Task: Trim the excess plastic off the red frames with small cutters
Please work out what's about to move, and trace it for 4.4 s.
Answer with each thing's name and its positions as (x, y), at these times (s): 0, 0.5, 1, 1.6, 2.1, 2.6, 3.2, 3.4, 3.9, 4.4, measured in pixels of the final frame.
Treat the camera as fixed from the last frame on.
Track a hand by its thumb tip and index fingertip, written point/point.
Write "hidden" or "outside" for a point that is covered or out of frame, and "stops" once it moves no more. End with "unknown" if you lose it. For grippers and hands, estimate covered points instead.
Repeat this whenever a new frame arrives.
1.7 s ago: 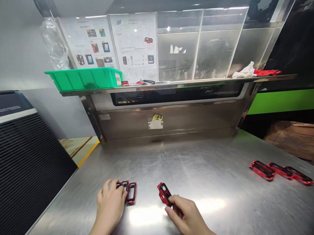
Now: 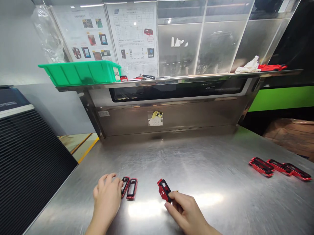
red and black plastic frame: (165, 192) (159, 205) (157, 218) (158, 212) (158, 214) (158, 214) (162, 214) (163, 212) (164, 217) (163, 216)
left hand: (118, 182)/(121, 185) (152, 195)/(159, 192) (157, 193)/(155, 211) (154, 194)/(161, 199) (155, 196)/(164, 198) (155, 194)/(162, 198) (162, 207)/(167, 213) (164, 206)/(162, 225) (169, 206)/(164, 232) (164, 204)/(163, 232)
right hand: (166, 203)/(168, 208) (163, 220)/(164, 222) outside outside/(161, 232) outside outside (161, 226)/(161, 225) (161, 221)/(162, 226) (161, 219)/(162, 223) (162, 216)/(161, 221)

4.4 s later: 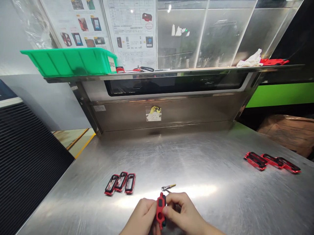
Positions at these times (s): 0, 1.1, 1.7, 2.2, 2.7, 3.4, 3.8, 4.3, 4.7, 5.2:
red and black plastic frame: (161, 210) (164, 194) (159, 196) (159, 203) (161, 205) (157, 202) (155, 198) (155, 201) (155, 203) (159, 202)
left hand: (163, 198)/(161, 224) (163, 203)/(166, 201) (154, 194)/(156, 205) (155, 190)/(158, 204) (156, 191)/(159, 207) (156, 189)/(156, 206) (153, 189)/(156, 201) (156, 189)/(162, 213) (154, 189)/(163, 215) (165, 209)/(163, 191)
right hand: (160, 210)/(159, 214) (165, 200)/(165, 209) (166, 197)/(161, 192) (162, 201)/(158, 205) (163, 197)/(165, 211) (164, 194)/(166, 213) (159, 199)/(162, 209) (160, 200)/(161, 212) (161, 197)/(159, 195) (163, 191)/(169, 207)

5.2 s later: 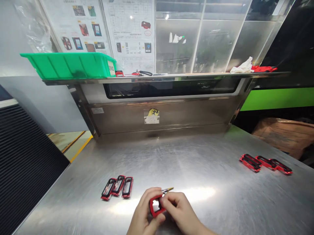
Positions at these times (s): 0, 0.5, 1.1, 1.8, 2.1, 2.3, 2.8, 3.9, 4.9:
red and black plastic frame: (157, 206) (147, 202) (149, 209) (151, 209) (152, 209) (152, 209) (151, 209) (150, 207) (150, 210)
small yellow-handled cutters: (167, 191) (165, 201) (162, 199) (157, 208) (158, 209) (158, 210) (157, 211) (165, 192) hidden
left hand: (163, 212)/(161, 195) (145, 186)/(157, 193) (151, 190)/(160, 217) (153, 190)/(156, 216) (155, 190)/(158, 219) (155, 190)/(159, 219) (154, 191)/(155, 223) (149, 189)/(154, 214) (151, 194)/(155, 223)
right hand: (160, 194)/(167, 211) (169, 205)/(166, 204) (164, 207)/(160, 197) (158, 219)/(154, 206) (157, 219)/(154, 207) (157, 220)/(152, 207) (156, 219)/(150, 216) (167, 197)/(162, 188) outside/(151, 191)

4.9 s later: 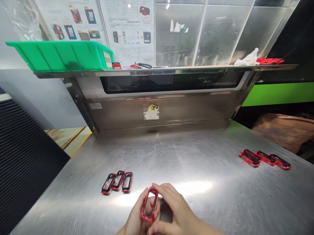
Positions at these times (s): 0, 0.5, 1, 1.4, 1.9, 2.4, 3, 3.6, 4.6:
red and black plastic frame: (149, 205) (152, 207) (152, 207) (155, 198) (159, 196) (161, 197) (161, 197) (160, 192) (160, 194)
left hand: (150, 189)/(154, 217) (153, 191)/(157, 222) (150, 190)/(156, 214) (164, 203)/(161, 191) (156, 203)/(154, 186) (152, 204)/(158, 193) (152, 209)/(156, 194) (153, 206)/(157, 194) (157, 200)/(155, 210)
right hand: (155, 233)/(151, 186) (153, 234)/(150, 187) outside/(151, 186) (168, 208)/(160, 185) (162, 205)/(160, 205) (168, 204)/(161, 198) (168, 202)/(161, 197) (164, 191)/(159, 194) (164, 194)/(160, 196)

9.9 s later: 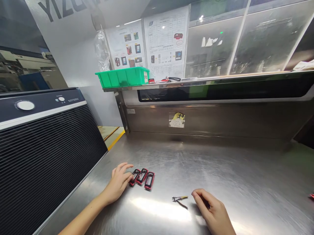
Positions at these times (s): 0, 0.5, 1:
red and black plastic frame: (134, 177) (135, 177) (146, 196)
left hand: (130, 175)/(132, 183) (132, 176)/(134, 182) (138, 200)/(141, 209)
right hand: (193, 193)/(192, 202) (193, 194)/(193, 203) (195, 200)/(191, 204)

